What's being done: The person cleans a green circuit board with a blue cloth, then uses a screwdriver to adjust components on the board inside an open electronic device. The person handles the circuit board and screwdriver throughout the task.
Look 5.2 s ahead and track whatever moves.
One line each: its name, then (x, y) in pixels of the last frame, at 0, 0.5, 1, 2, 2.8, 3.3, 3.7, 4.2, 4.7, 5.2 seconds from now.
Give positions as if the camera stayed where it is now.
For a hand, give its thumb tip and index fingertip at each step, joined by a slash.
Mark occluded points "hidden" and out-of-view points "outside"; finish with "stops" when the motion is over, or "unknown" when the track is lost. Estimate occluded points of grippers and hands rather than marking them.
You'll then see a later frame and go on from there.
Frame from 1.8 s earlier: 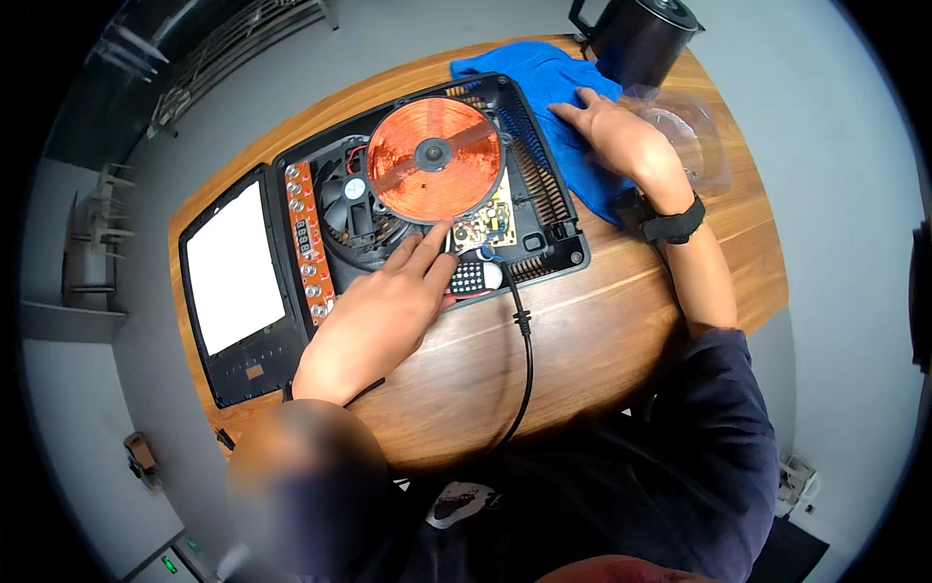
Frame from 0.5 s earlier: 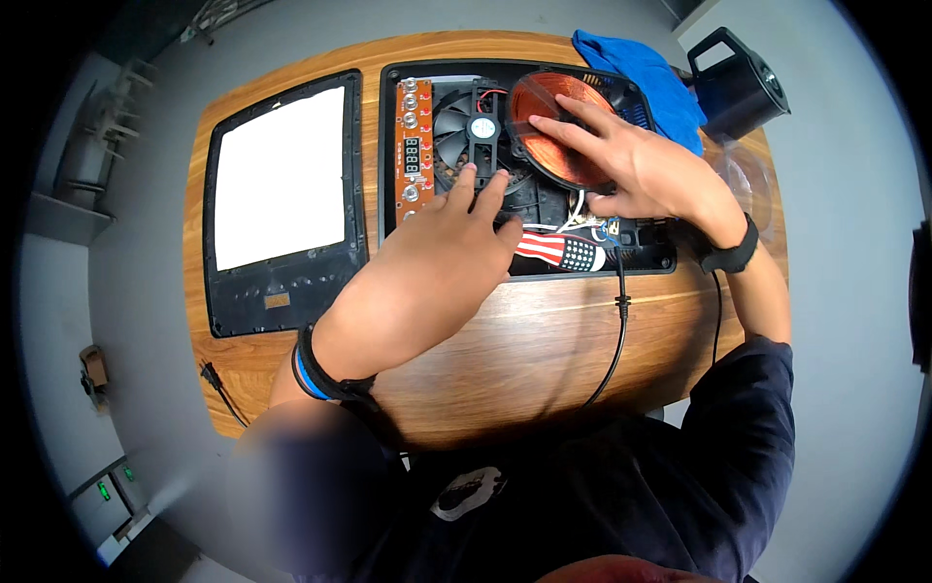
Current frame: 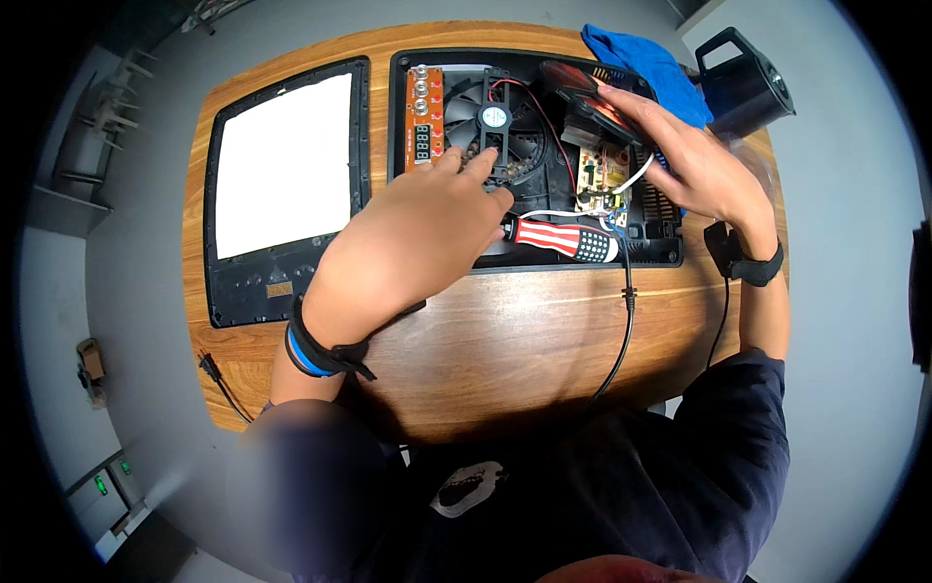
round copper induction coil: (594, 102) (604, 106) (597, 106) (608, 103) (623, 99) (618, 104) (619, 110) (611, 111) (611, 113) (602, 130)
green circuit board with heatsink: (601, 168) (601, 168) (601, 168) (605, 178) (601, 176) (611, 195) stops
black cooling fan: (494, 117) (493, 118) (486, 116) (527, 134) stops
orange display and button board: (424, 138) (424, 138) (424, 138) (424, 138) (424, 138) (422, 163) (421, 161) (449, 140) (470, 142) (491, 111)
left hand: (498, 231)/(495, 196) (489, 214)/(481, 194) (485, 167)/(499, 142) (566, 194)/(615, 164) (560, 171)/(584, 151) (421, 188)/(435, 128) (427, 181)/(422, 144) (475, 115)/(448, 104) (463, 173)/(483, 112) (451, 147)/(510, 96)
right hand: (651, 153)/(604, 88) (656, 159)/(621, 107) (646, 166)/(615, 115) (643, 153)/(621, 109) (658, 146)/(643, 95) (657, 147)/(636, 107) (656, 154)/(637, 114) (654, 157)/(631, 117) (651, 160)/(632, 120) (633, 189)/(613, 146)

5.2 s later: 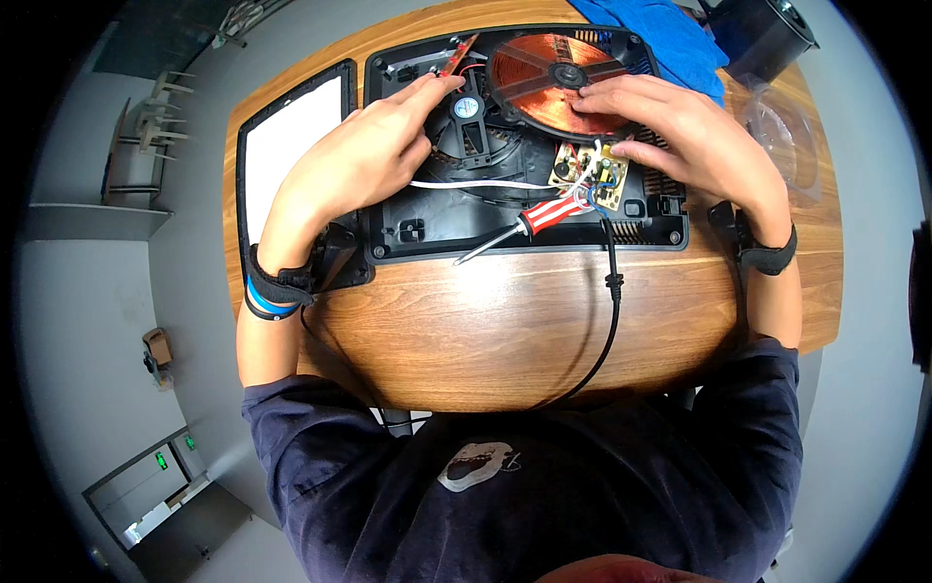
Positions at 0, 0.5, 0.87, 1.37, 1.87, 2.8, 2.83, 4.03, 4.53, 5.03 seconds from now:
round copper induction coil: (562, 85) (562, 87) (562, 87) (562, 87) (562, 87) (564, 99) (565, 98) (552, 97) (550, 120) (529, 123)
orange display and button board: (437, 90) (448, 91) (436, 56) stops
stars-and-stripes screwdriver: (540, 219) (540, 219) (540, 219) (531, 212) (538, 194) (725, 167) (726, 167) (729, 179) stops
left hand: (419, 130)/(463, 71) (425, 130)/(457, 89) (527, 212)/(528, 182) (482, 233)/(468, 216) (460, 204)/(447, 189) (567, 177)/(616, 68) (565, 176)/(619, 69) (577, 126)/(619, 41) (559, 112)/(589, 74) (509, 109)/(535, 76)
right hand: (624, 146)/(585, 100) (648, 112)/(624, 60) (684, 115)/(672, 77) (666, 117)/(651, 89) (588, 212)/(551, 147) (709, 122)/(736, 136) (710, 122)/(737, 139) (705, 112)/(720, 107) (634, 152)/(616, 95) (627, 129)/(602, 78)

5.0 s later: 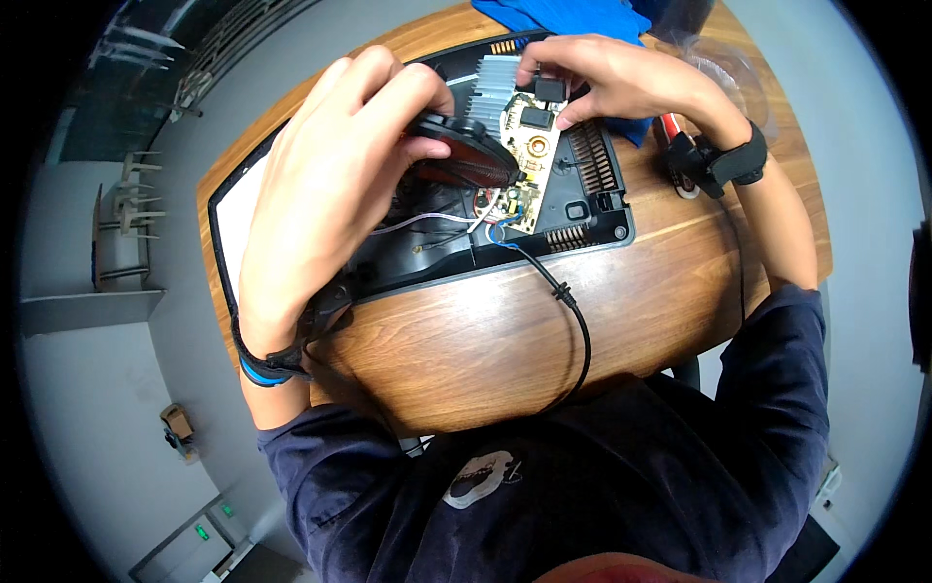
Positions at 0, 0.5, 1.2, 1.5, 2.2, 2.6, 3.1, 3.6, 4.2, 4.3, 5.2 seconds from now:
round copper induction coil: (444, 146) (369, 146) (390, 145) (402, 157) stops
green circuit board with heatsink: (524, 146) (518, 94) (462, 91) (429, 199) (468, 197) (464, 202) (449, 182) (457, 182) (457, 183) (460, 184) (450, 157)
blue cloth: (582, 22) (582, 22) (582, 22) (582, 22) (582, 22) (570, 25) (293, 168) (442, 112) (422, 116) (435, 113) (399, 122)
left hand: (417, 140)/(428, 104) (333, 149)/(312, 130) (330, 196)/(366, 160) (353, 252)/(362, 202) (373, 258)/(351, 166) (363, 226)/(355, 166) (355, 188)/(357, 136) (344, 196)/(361, 138) (365, 186)/(366, 135) (367, 186)/(367, 135) (403, 239)/(389, 176)
right hand: (556, 120)/(519, 78) (536, 60)/(494, 13) (488, 83)/(406, 62) (470, 239)/(427, 238) (601, 38)/outside (614, 28)/(598, 4) (486, 138)/(469, 93) (581, 171)/(530, 153) (536, 184)/(484, 164) (553, 177)/(507, 159) (490, 196)/(456, 145)

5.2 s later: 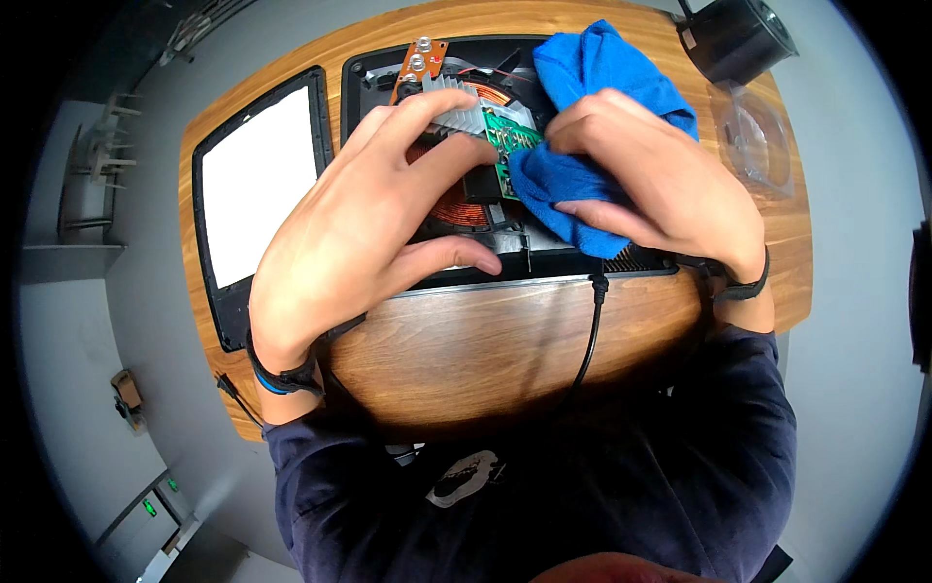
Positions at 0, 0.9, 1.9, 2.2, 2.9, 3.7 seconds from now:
green circuit board with heatsink: (517, 150) (541, 179) (548, 183) stops
blue cloth: (600, 117) (621, 107) (637, 114) (633, 108) (634, 117) (632, 117)
left hand: (472, 234)/(475, 158) (486, 245)/(489, 196) (478, 244)/(484, 191) (472, 245)/(483, 192) (470, 247)/(483, 194) (482, 246)/(490, 194)
right hand: (578, 206)/(561, 145) (602, 218)/(580, 178) (628, 211)/(616, 180) (607, 211)/(596, 176) (611, 235)/(589, 199) (607, 245)/(578, 204)

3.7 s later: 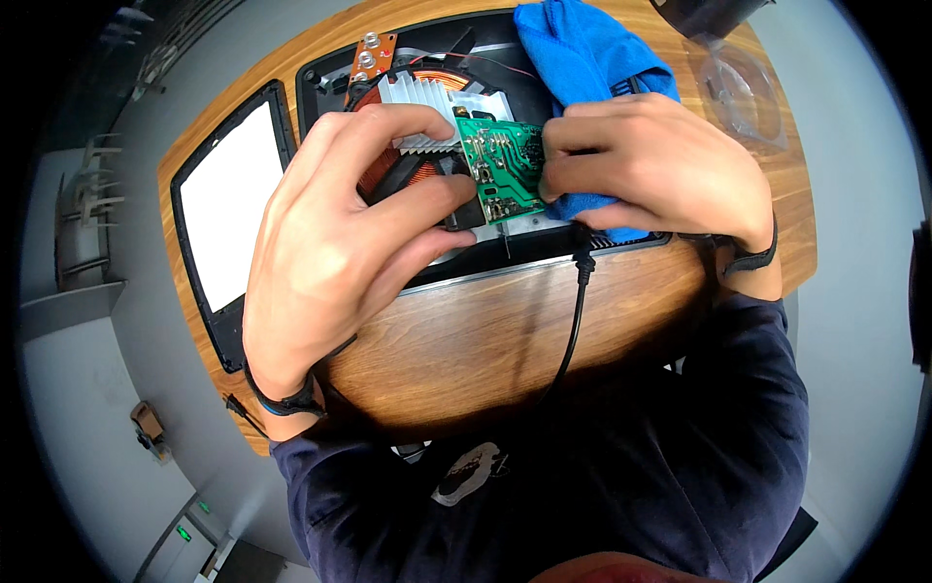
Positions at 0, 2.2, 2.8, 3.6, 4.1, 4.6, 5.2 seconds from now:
blue cloth: (594, 80) (577, 69) (582, 68) stops
right hand: (589, 222)/(551, 181) (557, 138)/(538, 106) (569, 150)/(548, 115) (564, 154)/(541, 120) (568, 150)/(545, 114) (557, 154)/(539, 118) (575, 140)/(562, 109)

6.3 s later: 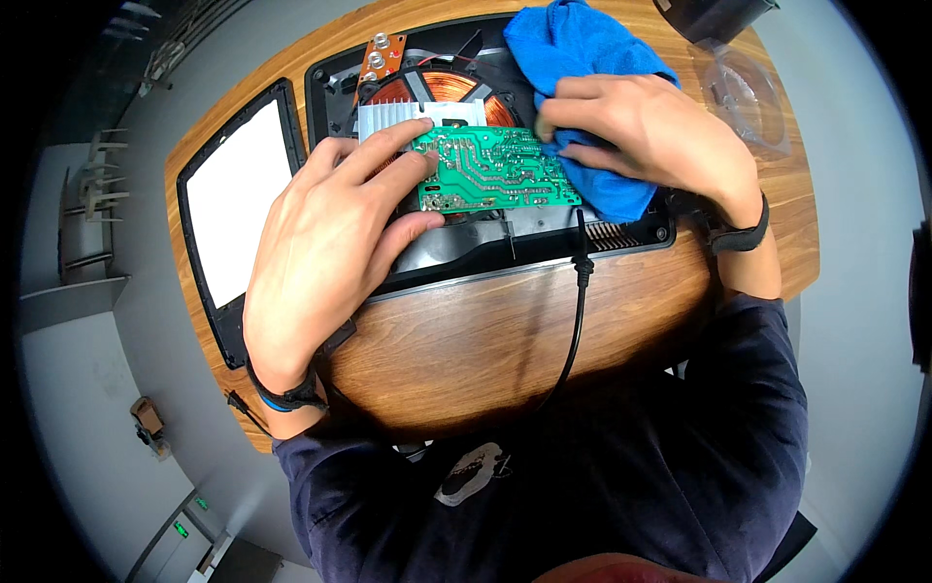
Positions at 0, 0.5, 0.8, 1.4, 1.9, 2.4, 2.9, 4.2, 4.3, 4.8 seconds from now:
blue cloth: (587, 73) (587, 70) (585, 67) (586, 70) (587, 71) (586, 70) (587, 70) (601, 86) stops
right hand: (571, 148)/(549, 124) (566, 151)/(543, 125) (570, 148)/(547, 125) (579, 156)/(546, 135) (587, 161)/(538, 135) (575, 159)/(544, 132) (586, 153)/(562, 124) (619, 206)/(597, 185) (615, 189)/(596, 166) (603, 195)/(587, 167)

